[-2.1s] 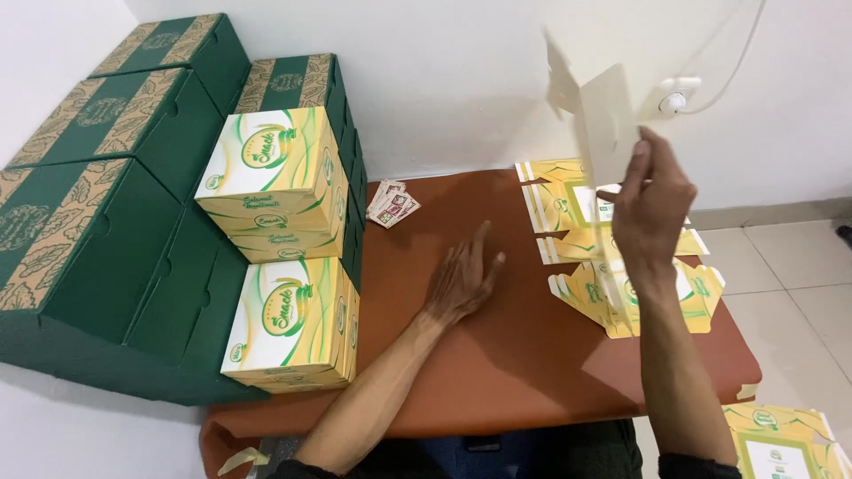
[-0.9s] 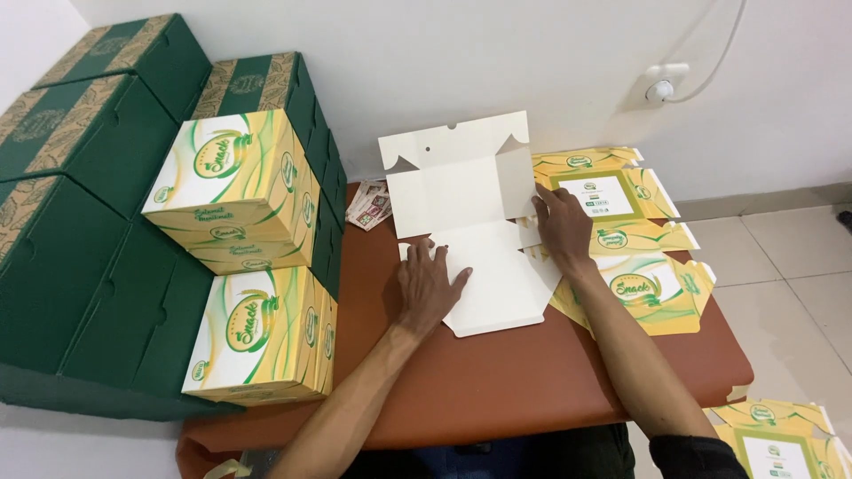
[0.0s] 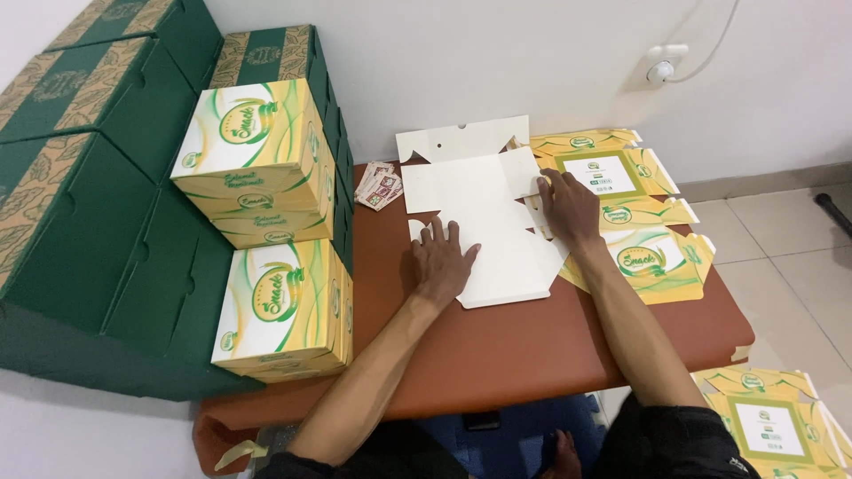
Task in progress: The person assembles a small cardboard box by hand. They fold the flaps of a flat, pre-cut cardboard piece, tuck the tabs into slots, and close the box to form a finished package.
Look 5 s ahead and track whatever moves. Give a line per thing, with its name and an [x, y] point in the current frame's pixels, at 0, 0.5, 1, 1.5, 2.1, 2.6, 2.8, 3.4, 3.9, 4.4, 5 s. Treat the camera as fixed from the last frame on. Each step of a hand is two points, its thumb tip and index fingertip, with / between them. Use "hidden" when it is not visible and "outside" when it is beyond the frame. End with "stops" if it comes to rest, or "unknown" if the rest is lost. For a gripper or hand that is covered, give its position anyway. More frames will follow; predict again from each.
left hand: [478, 244]/[452, 227] [481, 243]/[455, 227] [482, 243]/[456, 229] [478, 244]/[453, 229] [478, 242]/[453, 229] [475, 242]/[453, 224] [476, 242]/[452, 225] [475, 242]/[451, 225] [477, 242]/[450, 225] [503, 253]/[504, 239] [503, 261]/[507, 251]
right hand: [541, 178]/[544, 172] [541, 180]/[543, 184] [542, 183]/[544, 184] [551, 179]/[550, 188] [536, 197]/[550, 188] [536, 193]/[552, 193] [541, 197]/[547, 193] [546, 187]/[562, 204] [532, 191]/[525, 212] [519, 235]/[512, 229] [529, 253]/[525, 239]

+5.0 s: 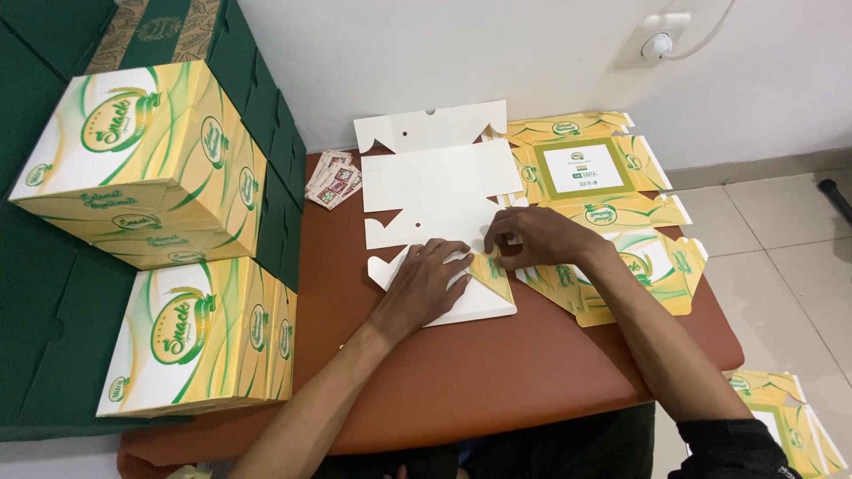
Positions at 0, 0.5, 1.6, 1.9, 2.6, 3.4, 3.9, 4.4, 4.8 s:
left hand: [466, 277]/[472, 263] [465, 277]/[472, 262] [416, 247]/[419, 237] [410, 248]/[407, 256] [417, 307]/[412, 310] [420, 277]/[423, 271] [451, 333]/[429, 305] [455, 311]/[432, 300] [458, 308]/[434, 298]
right hand: [496, 266]/[493, 249] [513, 305]/[491, 252] [466, 263]/[446, 261] [466, 265]/[445, 265] [466, 265]/[444, 263] [499, 240]/[486, 235] [495, 276]/[488, 260] [469, 313]/[484, 273] [469, 312]/[484, 274]

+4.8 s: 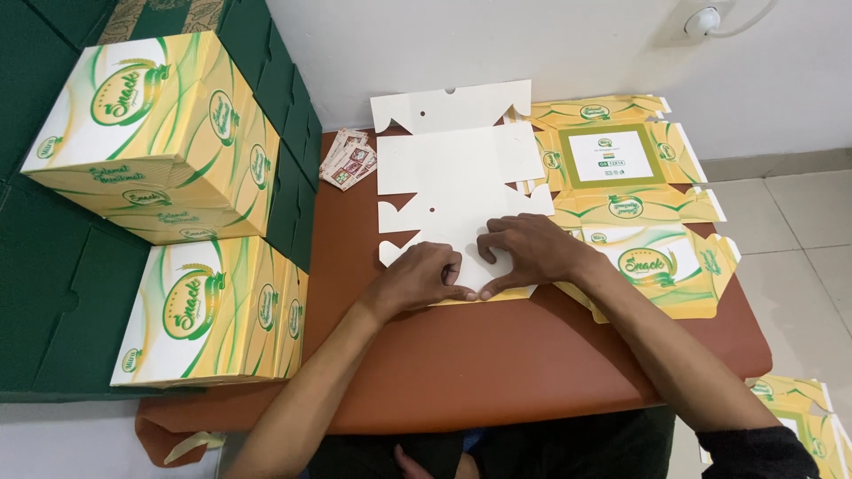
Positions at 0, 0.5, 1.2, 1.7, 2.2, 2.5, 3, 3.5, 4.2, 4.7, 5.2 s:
left hand: [469, 298]/[445, 286] [448, 310]/[436, 291] [471, 262]/[461, 253] [465, 256]/[466, 220] [464, 256]/[477, 223] [461, 252]/[471, 219] [415, 222]/[389, 194] [430, 242]/[442, 197] [436, 242]/[427, 206] [444, 241]/[439, 208] [454, 242]/[454, 210]
right hand: [480, 302]/[498, 264] [508, 312]/[501, 267] [516, 209]/[514, 187] [534, 182]/[511, 163] [503, 207]/[500, 202] [507, 219]/[501, 208] [509, 218]/[498, 216] [496, 223]/[464, 213] [493, 224]/[463, 214] [502, 214]/[493, 215] [489, 224]/[481, 220]

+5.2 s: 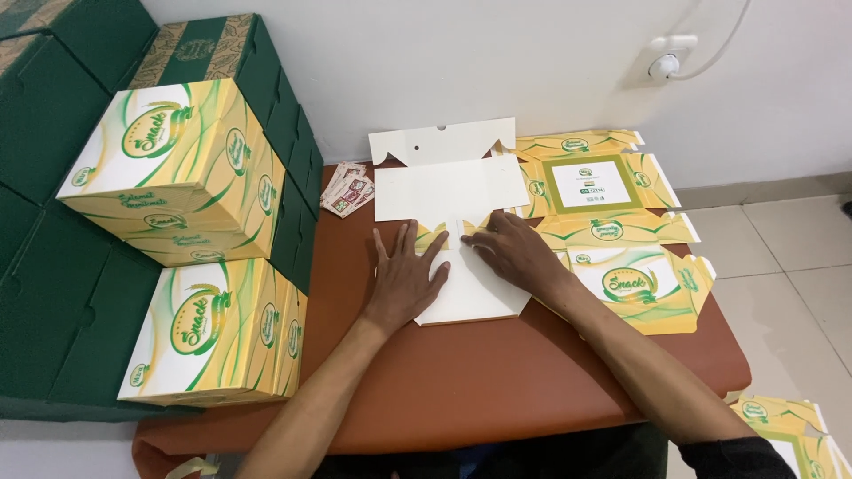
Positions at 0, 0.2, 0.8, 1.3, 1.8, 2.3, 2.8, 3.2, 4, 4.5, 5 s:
flat yellow and white snack box blank: [451, 218] [451, 218] [455, 218] [450, 205] [459, 200] [468, 203] [455, 225] stops
left hand: [446, 265]/[446, 235] [438, 250]/[430, 203] [452, 273]/[445, 261] [464, 281]/[469, 270] [419, 231]/[347, 190] [424, 225]/[375, 191] [431, 242]/[403, 220] [453, 258]/[438, 226] [447, 257]/[436, 226] [433, 241]/[402, 212] [433, 246]/[392, 207]
right hand: [479, 248]/[471, 244] [476, 242]/[464, 215] [509, 237]/[497, 237] [511, 259]/[489, 251] [514, 223]/[526, 210] [526, 185]/[547, 164] [491, 229]/[502, 216] [472, 250]/[475, 222] [468, 260]/[464, 220] [480, 237]/[474, 215] [482, 236]/[493, 196]

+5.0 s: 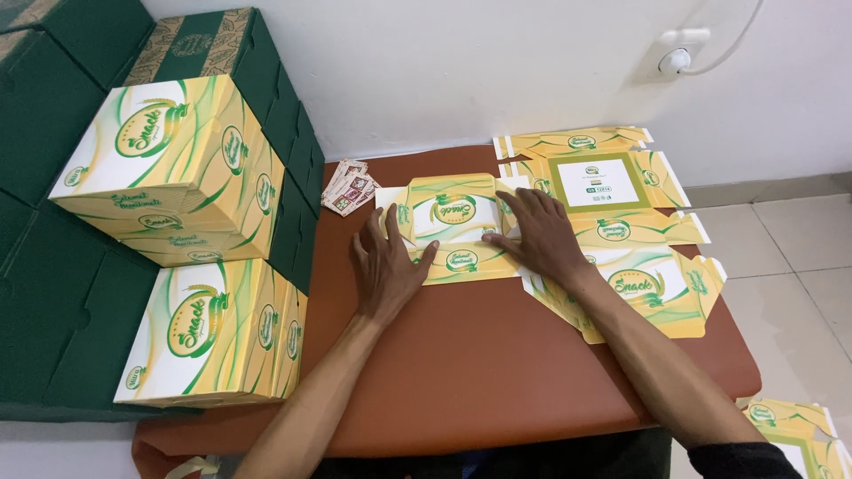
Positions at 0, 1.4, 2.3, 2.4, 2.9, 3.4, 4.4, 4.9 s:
flat yellow and white snack box blank: [455, 228] [455, 244] [452, 242] [452, 242] [459, 249] [472, 268] [453, 272] [453, 266]
left hand: [435, 246]/[393, 207] [435, 262]/[439, 242] [468, 276]/[456, 239] [469, 277]/[457, 234] [462, 274]/[458, 244] [474, 296]/[464, 263] [432, 277]/[479, 253] [464, 302]/[464, 278]
right hand: [485, 237]/[497, 195] [493, 229]/[482, 244] [470, 251]/[466, 240] [469, 251]/[463, 239] [482, 229]/[483, 213] [483, 238]/[483, 225] [483, 260]/[466, 233] [497, 219]/[487, 213]

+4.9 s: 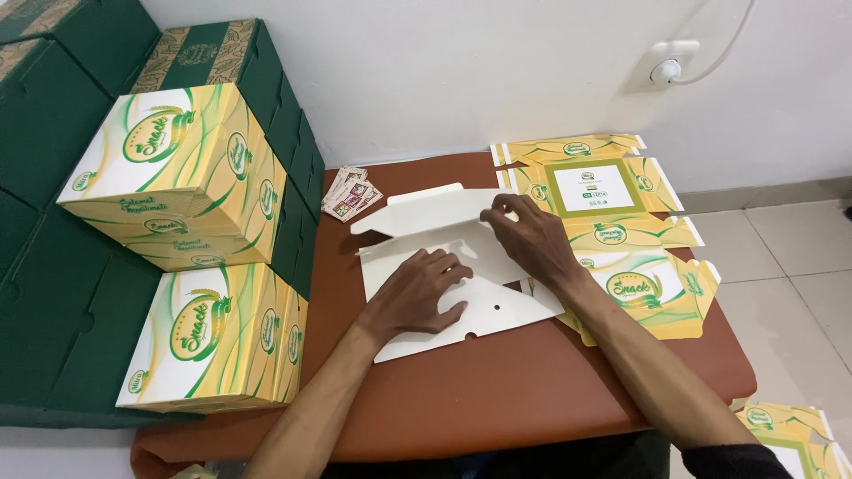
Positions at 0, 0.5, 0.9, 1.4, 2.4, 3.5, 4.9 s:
flat yellow and white snack box blank: [453, 270] [449, 234] stops
left hand: [464, 306]/[464, 282] [461, 303]/[454, 261] [468, 322]/[454, 260] [470, 299]/[452, 257] [453, 273]/[457, 262] [456, 289]/[453, 259] [404, 219]/[407, 221]
right hand: [496, 223]/[486, 218] [503, 221]/[499, 198] [521, 204]/[522, 195] [513, 204]/[524, 217] [475, 261]/[464, 253] [488, 303]/[494, 291] [471, 295]/[449, 272]

